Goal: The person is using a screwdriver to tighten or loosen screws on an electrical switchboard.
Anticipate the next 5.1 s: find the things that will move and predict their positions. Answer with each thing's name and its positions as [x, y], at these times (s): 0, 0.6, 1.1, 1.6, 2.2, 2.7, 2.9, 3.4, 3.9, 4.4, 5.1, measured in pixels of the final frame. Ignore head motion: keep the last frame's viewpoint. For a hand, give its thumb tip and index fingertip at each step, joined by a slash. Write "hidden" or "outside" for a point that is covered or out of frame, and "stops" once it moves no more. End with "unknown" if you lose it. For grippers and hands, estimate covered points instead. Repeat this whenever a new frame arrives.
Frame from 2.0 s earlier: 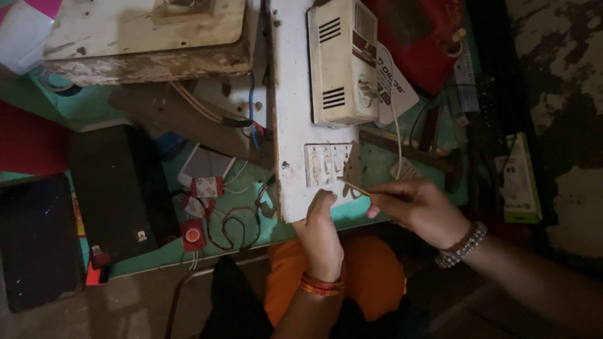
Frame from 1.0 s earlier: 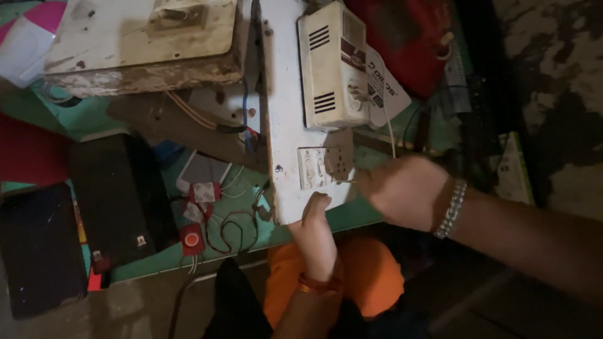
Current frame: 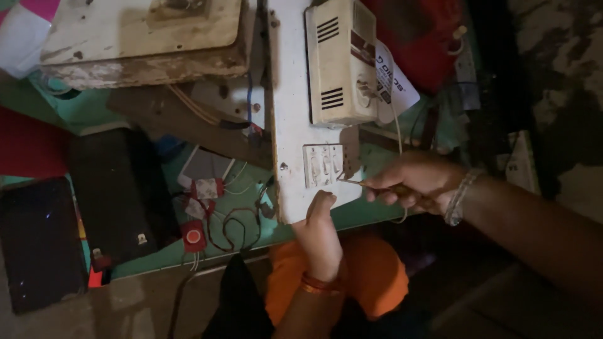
yellow-handled screwdriver: [379, 189] [371, 185] [379, 192] [373, 193] [373, 191] [371, 187] [365, 182] [383, 188] [368, 181] [386, 193] [385, 193]
left hand: [327, 195]/[319, 184] [329, 195]/[322, 186] [328, 195]/[316, 182] [329, 198]/[321, 189] [329, 196]/[315, 180] [330, 198]/[307, 180] [328, 198]/[319, 187] [328, 198]/[319, 185] [329, 199]/[321, 189] [330, 194]/[315, 178] [330, 197]/[324, 190]
right hand: [370, 184]/[372, 203] [367, 187]/[368, 179] [376, 187]/[366, 203] [374, 195]/[364, 197] [371, 194]/[361, 191] [373, 189]/[370, 197] [376, 193]/[367, 184] [378, 183]/[371, 192] [376, 196]/[358, 179] [382, 184]/[377, 195] [380, 184]/[375, 196]

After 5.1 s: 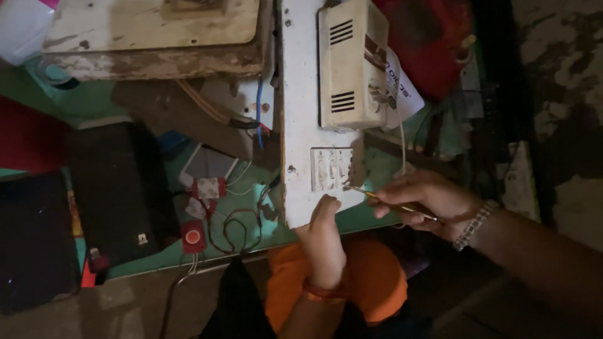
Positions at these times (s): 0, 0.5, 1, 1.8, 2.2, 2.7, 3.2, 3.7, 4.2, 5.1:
yellow-handled screwdriver: [388, 201] [370, 191] [389, 204] [377, 200] [378, 198] [379, 197] [378, 196] [372, 193] [368, 186] [365, 187]
left hand: [332, 202]/[325, 194] [329, 202]/[318, 187] [332, 202]/[325, 194] [331, 203]/[309, 176] [332, 203]/[322, 189] [332, 202]/[320, 190] [330, 202]/[315, 184] [331, 201]/[316, 182] [329, 200]/[316, 184] [330, 199]/[314, 179]
right hand: [384, 192]/[377, 203] [385, 202]/[374, 186] [395, 219]/[389, 198] [386, 208]/[381, 209] [383, 206]/[374, 202] [381, 202]/[374, 202] [372, 196]/[376, 209] [375, 192]/[378, 195] [383, 199]/[373, 190] [383, 200]/[371, 186]

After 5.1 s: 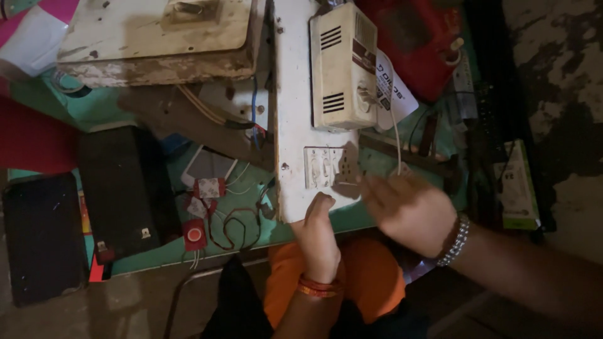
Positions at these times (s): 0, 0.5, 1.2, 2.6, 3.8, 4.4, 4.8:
yellow-handled screwdriver: [361, 186] [372, 192] [368, 187] [368, 190] [350, 178] [358, 180] [350, 179]
right hand: [378, 198]/[367, 184] [372, 193]/[358, 184] [369, 188]/[373, 192] [367, 194]/[360, 190] [334, 183]/[336, 178] [347, 186]/[350, 182] [338, 186]/[341, 179]

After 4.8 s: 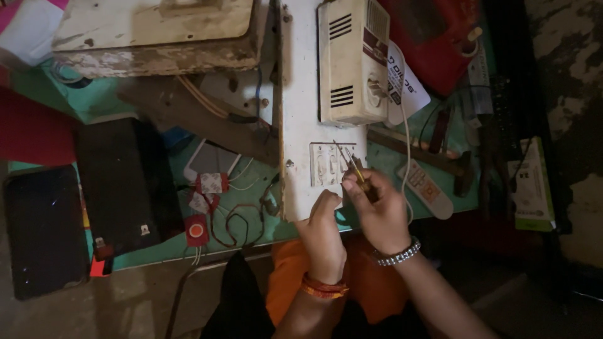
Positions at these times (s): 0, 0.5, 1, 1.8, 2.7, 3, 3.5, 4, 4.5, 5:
yellow-handled screwdriver: [362, 179] [363, 177] [384, 194] [379, 202] [380, 193] [380, 188] [380, 187] [379, 186] [383, 188] [398, 196]
left hand: [334, 194]/[318, 173] [335, 196]/[326, 181] [334, 196]/[307, 166] [334, 196]/[319, 175] [335, 196]/[319, 175] [334, 196]/[320, 175] [336, 198]/[330, 193] [335, 195]/[325, 182] [336, 197]/[332, 197] [336, 195]/[323, 177]
right hand: [348, 185]/[352, 178] [347, 181]/[351, 176] [382, 208]/[378, 186] [387, 212]/[378, 199] [390, 193]/[387, 194] [389, 191]/[384, 193] [385, 183]/[387, 195] [383, 189]/[385, 191] [383, 201]/[381, 197] [382, 183]/[382, 198]

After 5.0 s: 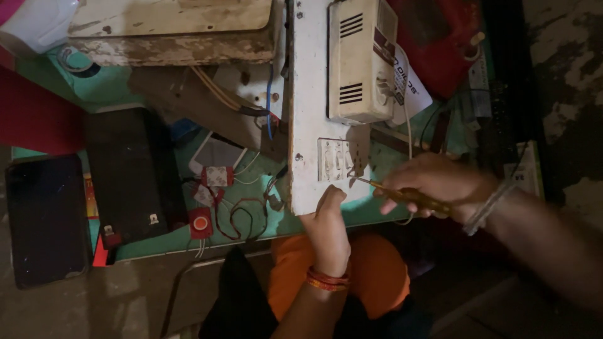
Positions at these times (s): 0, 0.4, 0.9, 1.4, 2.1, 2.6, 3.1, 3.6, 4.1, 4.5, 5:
yellow-handled screwdriver: [399, 194] [384, 183] [388, 182] [388, 182] [366, 174] [366, 175] [367, 174] [368, 176] [408, 166] [390, 173] [377, 177]
left hand: [338, 191]/[325, 173] [337, 191]/[325, 174] [337, 191]/[323, 171] [336, 191]/[318, 169] [334, 191]/[323, 170] [334, 190]/[321, 167] [333, 191]/[325, 175] [333, 191]/[319, 167] [334, 195]/[321, 177] [335, 194]/[318, 177] [332, 195]/[328, 187]
right hand: [385, 180]/[383, 196] [386, 188]/[383, 184] [386, 177]/[382, 173] [387, 188]/[388, 179] [349, 180]/[352, 180] [350, 182]/[352, 180] [350, 181]/[352, 181] [351, 184]/[351, 176] [398, 174]/[398, 172] [381, 179]/[388, 172] [355, 185]/[370, 156]

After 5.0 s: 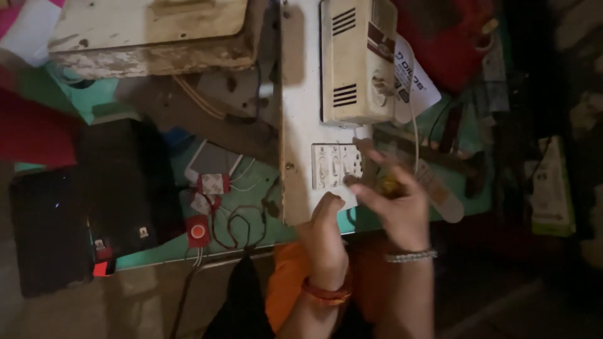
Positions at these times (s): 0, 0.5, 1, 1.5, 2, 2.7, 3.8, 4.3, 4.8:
yellow-handled screwdriver: [384, 179] [359, 160] [357, 163] [355, 169] [357, 171] [357, 225] [350, 226] [378, 203] [351, 164]
white switchboard panel with beige box: [329, 100] [322, 104] [322, 105] [319, 105] stops
left hand: [335, 200]/[332, 190] [334, 200]/[324, 188] [338, 202]/[321, 184] [336, 204]/[332, 198] [339, 216]/[342, 205] [335, 204]/[324, 185] [331, 210]/[330, 215] [329, 210]/[322, 198] [330, 213]/[331, 206]
right hand: [361, 188]/[377, 157] [343, 191]/[351, 143] [345, 192]/[350, 145] [349, 192]/[347, 141] [353, 195]/[348, 144] [362, 238]/[359, 223] [365, 228]/[350, 223] [354, 215]/[368, 196] [346, 198]/[341, 150]

